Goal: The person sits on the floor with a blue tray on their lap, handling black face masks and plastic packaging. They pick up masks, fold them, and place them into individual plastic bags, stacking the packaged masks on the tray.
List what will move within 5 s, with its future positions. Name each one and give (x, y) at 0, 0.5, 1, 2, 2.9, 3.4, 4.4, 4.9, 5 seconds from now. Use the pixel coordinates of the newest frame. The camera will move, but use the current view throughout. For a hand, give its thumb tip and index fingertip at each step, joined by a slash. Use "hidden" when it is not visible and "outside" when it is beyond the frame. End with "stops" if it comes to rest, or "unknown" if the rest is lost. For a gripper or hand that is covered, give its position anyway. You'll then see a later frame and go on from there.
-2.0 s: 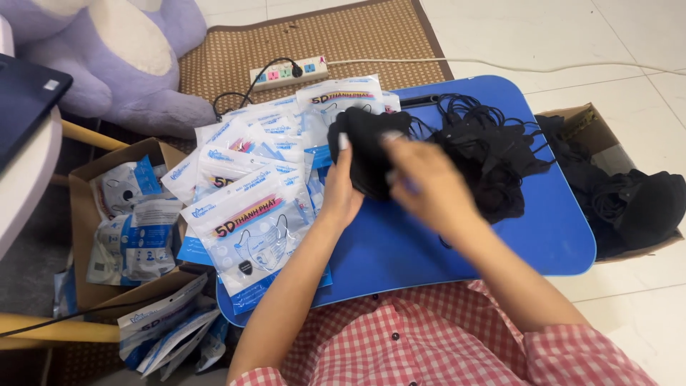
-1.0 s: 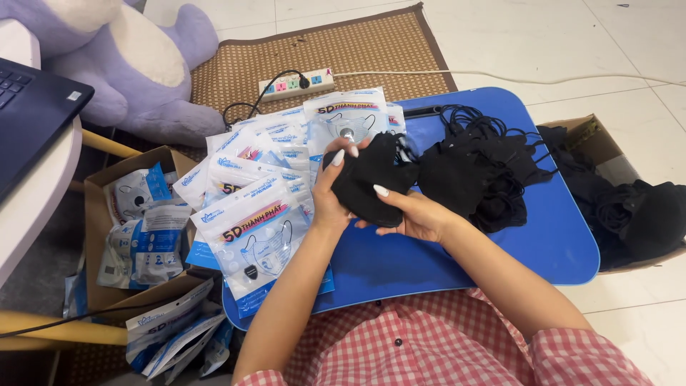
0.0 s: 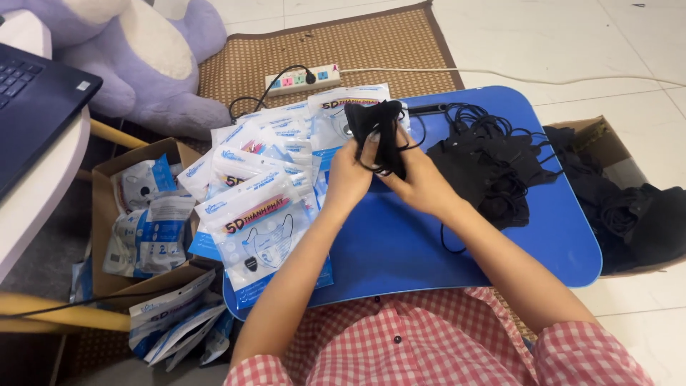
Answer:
stack of black face masks: (379, 134) (421, 124) (434, 115) (383, 164) hidden hidden hidden hidden hidden
white and blue plastic mask bag: (264, 235) (277, 233) (277, 132) (325, 129) (378, 121) (374, 73) (352, 125) stops
stack of black face masks: hidden hidden hidden hidden hidden hidden hidden (453, 165) (467, 154)
left hand: (378, 134)/(376, 152) (260, 207)/(238, 182) (219, 146)/(233, 138) (350, 168)/(351, 162) (438, 201)/(439, 155) (335, 105)/(348, 67) (352, 122)/(357, 103) (348, 135)/(361, 118) (350, 134)/(365, 118)
right hand: (374, 169)/(381, 114) (410, 131)/(402, 137) (431, 129)/(426, 125) (388, 174)/(395, 204) (414, 141)/(410, 135) (431, 108)/(498, 40) (445, 171)/(446, 159) (460, 179)/(460, 164) (474, 155)/(476, 141)

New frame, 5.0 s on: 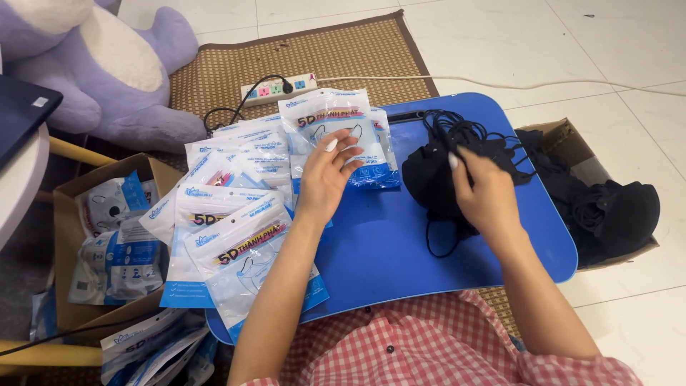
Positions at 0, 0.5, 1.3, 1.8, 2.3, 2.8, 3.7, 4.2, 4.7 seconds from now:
stack of black face masks: (448, 161) (350, 154) (350, 154) (351, 148) (347, 149) stops
black face mask: hidden (424, 178) (451, 124) (353, 142) hidden hidden hidden hidden hidden
black face mask: hidden hidden hidden hidden hidden (451, 155) (445, 117) (444, 131) (447, 122)
right hand: (455, 162)/(456, 148) (400, 188)/(403, 155) (472, 161)/(468, 139) (356, 188)/(347, 169) (434, 164)/(442, 148) (448, 123)/(448, 120) (474, 99)/(471, 110) (469, 119)/(452, 99) (481, 110)/(473, 100)

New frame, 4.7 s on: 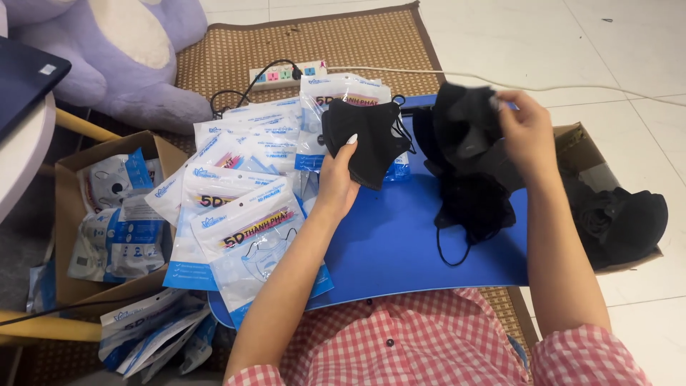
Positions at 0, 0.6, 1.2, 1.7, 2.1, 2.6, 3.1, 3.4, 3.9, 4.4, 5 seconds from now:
stack of black face masks: (364, 140) (364, 140) (371, 144) (372, 150) (375, 150) (381, 150) (382, 150) (382, 155) (385, 156) (397, 176) (364, 137)
black face mask: (466, 118) (457, 114) (466, 117) (418, 121) (388, 153) hidden hidden hidden hidden hidden hidden
black face mask: hidden hidden hidden hidden (461, 114) (456, 150) (448, 138) (421, 112) (396, 168) (399, 176) hidden
left hand: (358, 136)/(356, 126) (358, 137)/(357, 128) (372, 139)/(368, 133) (375, 142)/(375, 135) (374, 143)/(384, 139) (381, 146)/(382, 138) (378, 146)/(383, 138) (381, 149)/(385, 142) (376, 157)/(385, 158) (394, 166)/(405, 173) (348, 133)/(352, 131)
right hand: (504, 107)/(496, 96) (489, 101)/(484, 105) (460, 109)/(454, 111) (458, 112)/(450, 112) (425, 163)/(411, 167) (470, 137)/(440, 111) (463, 121)/(530, 65) (433, 130)/(524, 63) (423, 189)/(399, 207) (430, 188)/(405, 213) (462, 163)/(482, 133)

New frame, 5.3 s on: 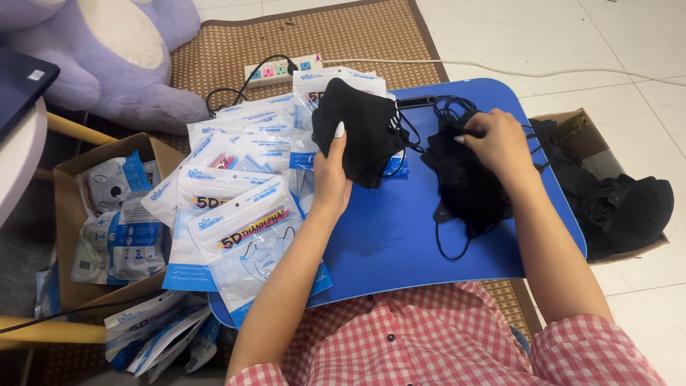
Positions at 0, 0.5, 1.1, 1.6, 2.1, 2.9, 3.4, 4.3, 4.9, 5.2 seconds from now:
stack of black face masks: (357, 132) (361, 133) (377, 146) (358, 132) (359, 132) (364, 137) (364, 134) (363, 133) (367, 137) (371, 140)
black face mask: (461, 150) (467, 120) (384, 136) hidden hidden hidden hidden hidden hidden hidden
black face mask: hidden hidden hidden (448, 154) (447, 143) (393, 129) hidden hidden hidden hidden
black face mask: hidden hidden hidden hidden hidden hidden (456, 140) (459, 116) (387, 131) (380, 132)
left hand: (341, 128)/(344, 128) (347, 129)/(348, 121) (385, 138)/(390, 139) (351, 131)/(348, 134) (349, 133)/(350, 132) (360, 140)/(360, 146) (361, 128)/(357, 131) (359, 128)/(353, 131) (361, 128)/(364, 130) (366, 129)/(363, 125)
right hand: (464, 140)/(469, 131) (482, 88)/(509, 47) (399, 123)/(420, 112) (450, 151)/(460, 131) (451, 130)/(459, 124) (417, 137)/(422, 136) (465, 102)/(461, 94) (477, 95)/(482, 99) (405, 158)/(408, 154) (406, 162)/(395, 158)

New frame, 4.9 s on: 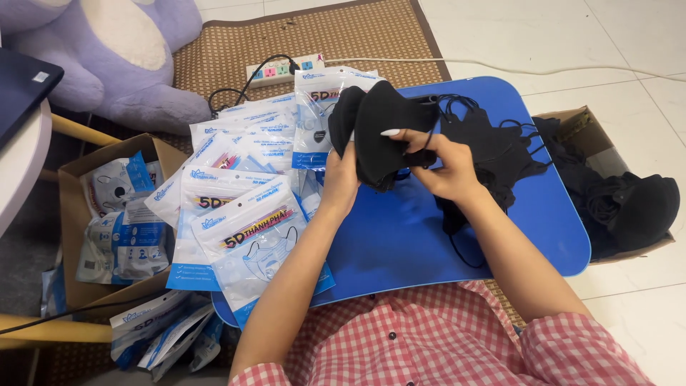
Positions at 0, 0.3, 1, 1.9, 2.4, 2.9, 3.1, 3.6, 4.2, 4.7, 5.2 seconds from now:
stack of black face masks: (368, 135) (372, 138) (365, 132) (364, 132) (364, 134) (363, 131) (367, 133) (382, 144) (357, 129) (358, 129) (375, 138)
black face mask: (466, 131) (466, 131) (460, 131) (482, 107) (451, 89) (404, 162) (402, 151) (387, 139) hidden hidden hidden
black face mask: hidden hidden hidden hidden (449, 167) (449, 167) (449, 167) (449, 167) (448, 147) (450, 104) (384, 137)
left hand: (362, 126)/(365, 128) (367, 127)/(364, 123) (354, 124)/(351, 126) (354, 133)/(354, 122) (355, 134)/(357, 124) (356, 132)/(360, 123) (367, 126)/(365, 130) (384, 138)/(378, 130) (349, 122)/(339, 122) (350, 131)/(347, 119) (362, 118)/(365, 120)
right hand: (406, 157)/(409, 152) (408, 160)/(396, 157) (458, 159)/(458, 131) (505, 78)/(500, 86) (474, 100)/(476, 86) (435, 138)/(399, 117) (419, 126)/(400, 110) (378, 105)/(361, 79) (458, 152)/(452, 140) (486, 104)/(491, 98) (389, 96)/(392, 90)

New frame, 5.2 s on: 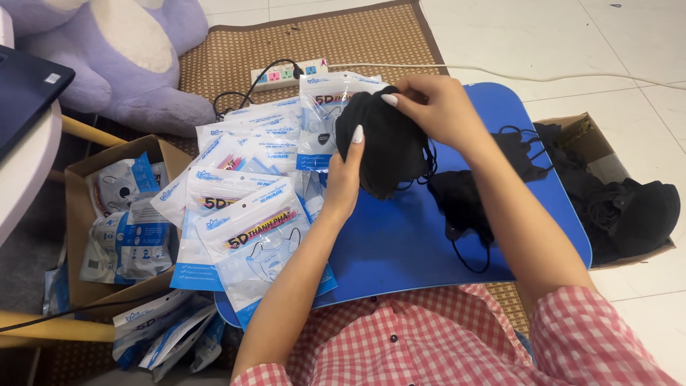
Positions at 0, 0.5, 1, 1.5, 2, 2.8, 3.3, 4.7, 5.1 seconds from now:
stack of black face masks: (379, 142) (372, 136) (373, 135) (373, 136) (374, 138) (374, 126) (420, 189) (364, 149) (375, 131)
black face mask: (512, 157) (512, 157) (492, 143) (505, 88) (461, 149) (396, 120) hidden hidden hidden
left hand: (367, 122)/(369, 123) (367, 133)/(358, 132) (365, 135)/(358, 132) (362, 137)/(359, 131) (365, 139)/(353, 132) (369, 134)/(368, 122) (423, 207)/(417, 175) (343, 136)/(337, 116) (363, 133)/(357, 123)
right hand: (393, 100)/(396, 95) (478, 135)/(499, 131) (480, 150)/(487, 158) (541, 95)/(538, 102) (477, 111)/(458, 110) (396, 116)/(402, 54) (419, 189)/(414, 154) (366, 162)/(362, 168) (370, 148)/(374, 146)

